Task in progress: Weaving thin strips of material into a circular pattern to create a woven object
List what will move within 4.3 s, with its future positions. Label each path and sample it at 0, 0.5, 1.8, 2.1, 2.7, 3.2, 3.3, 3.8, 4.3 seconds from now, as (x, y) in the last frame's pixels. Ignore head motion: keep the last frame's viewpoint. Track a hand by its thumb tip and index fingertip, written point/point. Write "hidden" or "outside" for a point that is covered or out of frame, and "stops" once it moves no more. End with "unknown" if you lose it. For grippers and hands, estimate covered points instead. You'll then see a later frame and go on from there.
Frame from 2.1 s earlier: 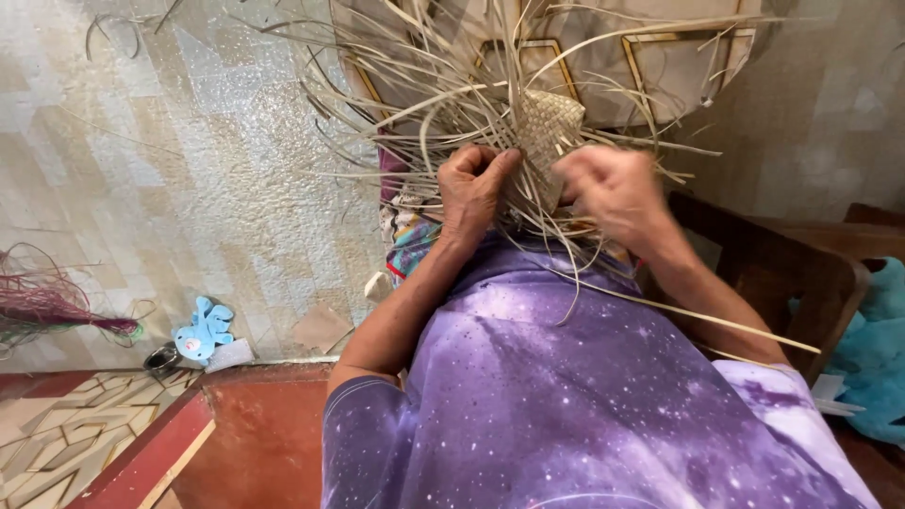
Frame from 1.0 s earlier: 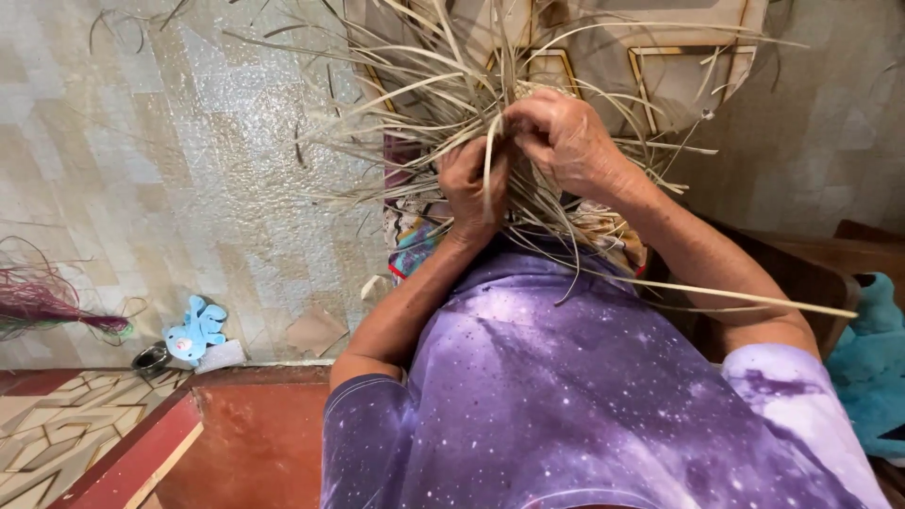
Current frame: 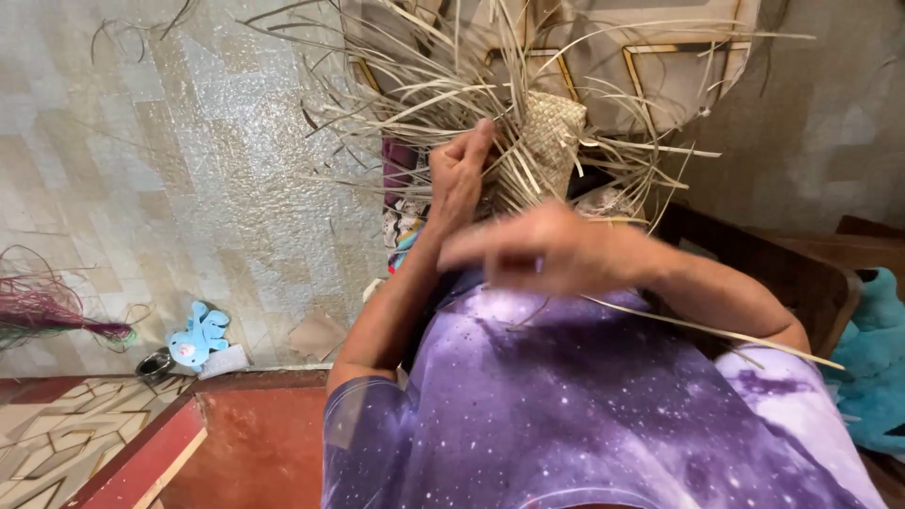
partly woven straw piece with loose strips: (532, 141) (525, 144) (515, 160) (518, 159) (525, 166) (532, 160) (534, 157) (525, 156) (528, 151)
left hand: (486, 127)/(495, 155) (515, 213)/(520, 209) (494, 176)/(501, 169) (502, 181)/(498, 181) (508, 183)/(509, 186) (510, 176)/(511, 174) (507, 173)/(509, 174) (509, 176)/(506, 174) (508, 168)/(509, 169)
right hand: (488, 277)/(447, 271) (564, 115)/(559, 103) (484, 178)/(483, 168) (496, 178)/(493, 170) (535, 209)/(518, 181) (533, 203)/(526, 195) (534, 205)/(519, 190) (520, 185)/(510, 161) (520, 190)/(521, 192)

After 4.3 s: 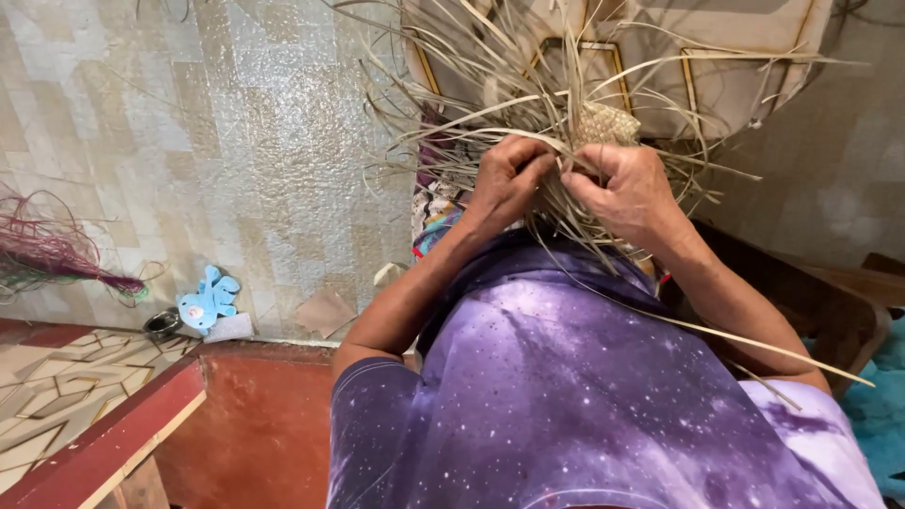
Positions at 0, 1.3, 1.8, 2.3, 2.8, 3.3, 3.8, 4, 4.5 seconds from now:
left hand: (552, 158)/(553, 158) (561, 165)/(552, 170) (560, 162)/(539, 175) (553, 158)/(553, 163) (546, 167)/(536, 174) (561, 163)/(539, 178) (562, 164)/(553, 169) (558, 163)/(552, 164) (564, 163)/(548, 174)
right hand: (565, 179)/(566, 182) (580, 197)/(575, 196) (588, 137)/(576, 135) (563, 154)/(563, 147) (547, 140)/(555, 131) (592, 171)/(583, 173) (579, 189)/(578, 181) (590, 195)/(575, 193) (587, 165)/(559, 150)

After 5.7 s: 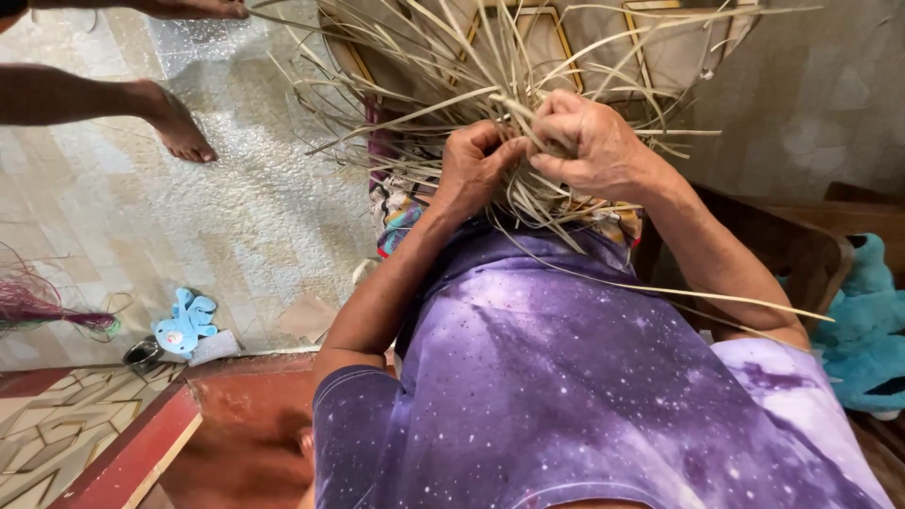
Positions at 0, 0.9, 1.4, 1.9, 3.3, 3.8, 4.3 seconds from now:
left hand: (528, 142)/(514, 155) (501, 101)/(497, 118) (483, 157)/(473, 163) (518, 138)/(503, 155) (525, 129)/(516, 143) (492, 120)/(479, 154) (504, 161)/(498, 164)
right hand: (537, 159)/(554, 164) (526, 180)/(533, 205) (523, 179)/(533, 199) (563, 243)/(537, 177) (529, 141)/(538, 137) (735, 37)/(564, 100) (561, 104)/(565, 89)

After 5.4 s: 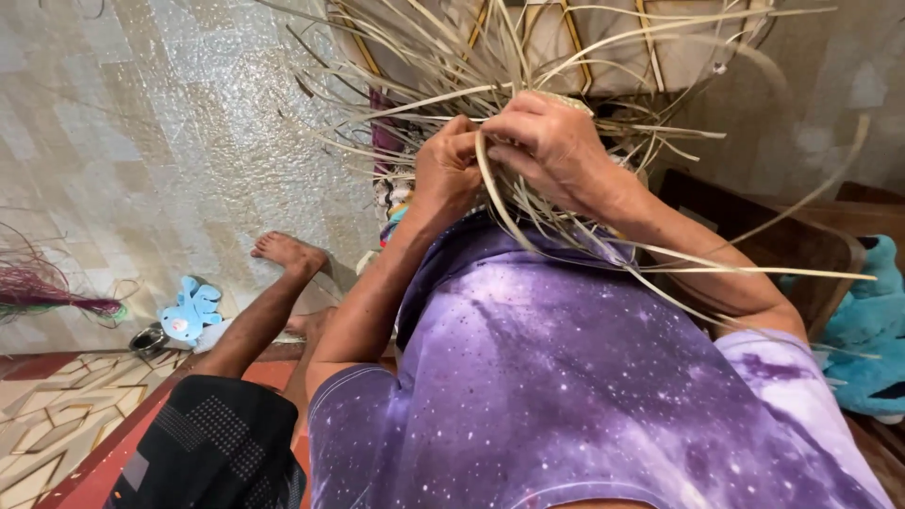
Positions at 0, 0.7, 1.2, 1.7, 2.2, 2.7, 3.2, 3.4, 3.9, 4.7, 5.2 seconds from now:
left hand: (511, 157)/(502, 156) (506, 150)/(508, 151) (511, 149)/(514, 150) (514, 147)/(513, 147) (506, 152)/(498, 167) (512, 146)/(507, 157) (514, 145)/(508, 152) (520, 147)/(508, 154) (513, 148)/(497, 159) (516, 149)/(502, 160) (521, 142)/(509, 157)
right hand: (489, 148)/(487, 137) (533, 149)/(524, 139) (522, 177)/(520, 169) (536, 161)/(509, 142) (514, 149)/(503, 124) (531, 163)/(519, 165) (537, 173)/(536, 169) (541, 170)/(515, 149) (535, 138)/(526, 135) (514, 118)/(518, 125) (514, 174)/(519, 173)

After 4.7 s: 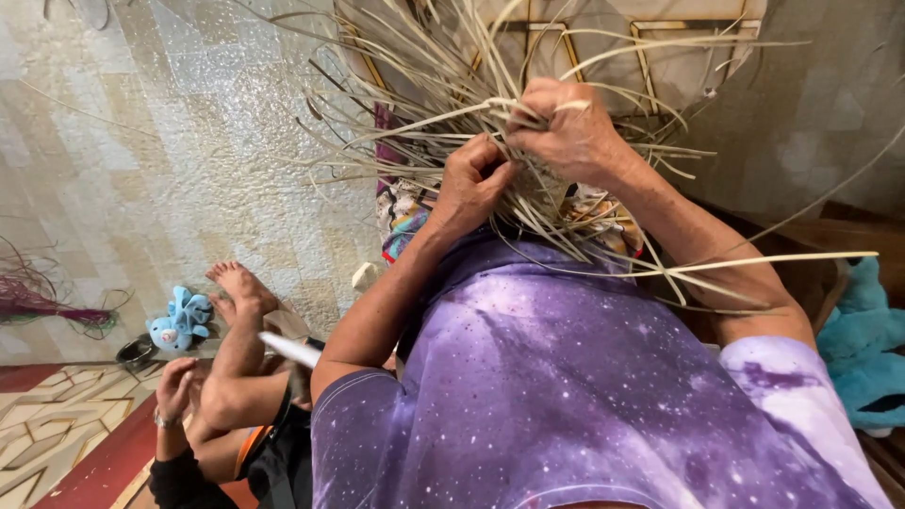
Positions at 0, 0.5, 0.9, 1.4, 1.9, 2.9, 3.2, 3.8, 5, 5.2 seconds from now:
partly woven straw piece with loose strips: (529, 153) (536, 151) (545, 148) (541, 148) (539, 148) (535, 152) (538, 149) stops
left hand: (517, 163)/(504, 174) (522, 157)/(510, 171) (522, 156)/(510, 170) (526, 149)/(517, 158) (519, 152)/(506, 166) (520, 155)/(514, 164) (525, 152)/(520, 158) (538, 148)/(521, 138) (514, 162)/(503, 151) (541, 148)/(527, 167)
right hand: (516, 133)/(519, 140) (516, 187)/(522, 186) (544, 170)/(548, 179) (552, 161)/(530, 154) (539, 146)/(527, 129) (538, 151)/(543, 161) (540, 185)/(549, 177) (538, 194)/(544, 201) (530, 194)/(536, 202) (539, 200)/(544, 209)

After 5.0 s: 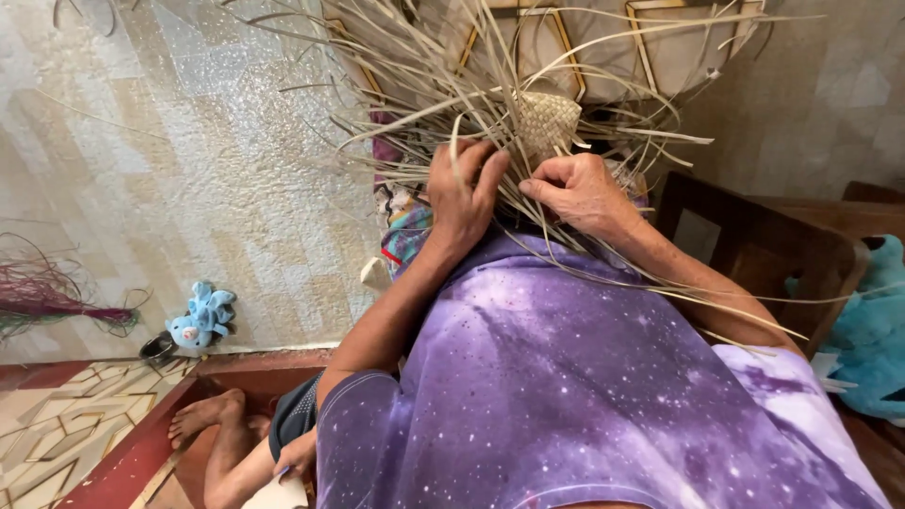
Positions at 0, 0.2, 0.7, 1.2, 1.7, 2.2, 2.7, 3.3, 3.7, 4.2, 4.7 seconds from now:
partly woven straw piece with loose strips: (529, 139) (533, 138) (522, 142) (524, 141) (522, 138) (523, 137) (521, 140) (516, 142) (510, 145) (511, 145) (518, 143)
left hand: (503, 155)/(493, 144) (531, 140)/(519, 159) (515, 136)/(500, 142) (522, 133)/(514, 127) (477, 126)/(489, 153) (507, 157)/(492, 159) (490, 155)/(486, 151) (484, 158)/(486, 159) (492, 162)/(494, 154) stops
right hand: (523, 186)/(529, 195) (531, 192)/(538, 201) (519, 140)/(507, 122) (515, 138)/(518, 136) (541, 117)/(531, 96) (554, 125)/(558, 104) (550, 127)/(554, 109) (544, 128)/(534, 112) (505, 114)/(491, 102) (501, 152)/(499, 150) (497, 203)/(499, 202)

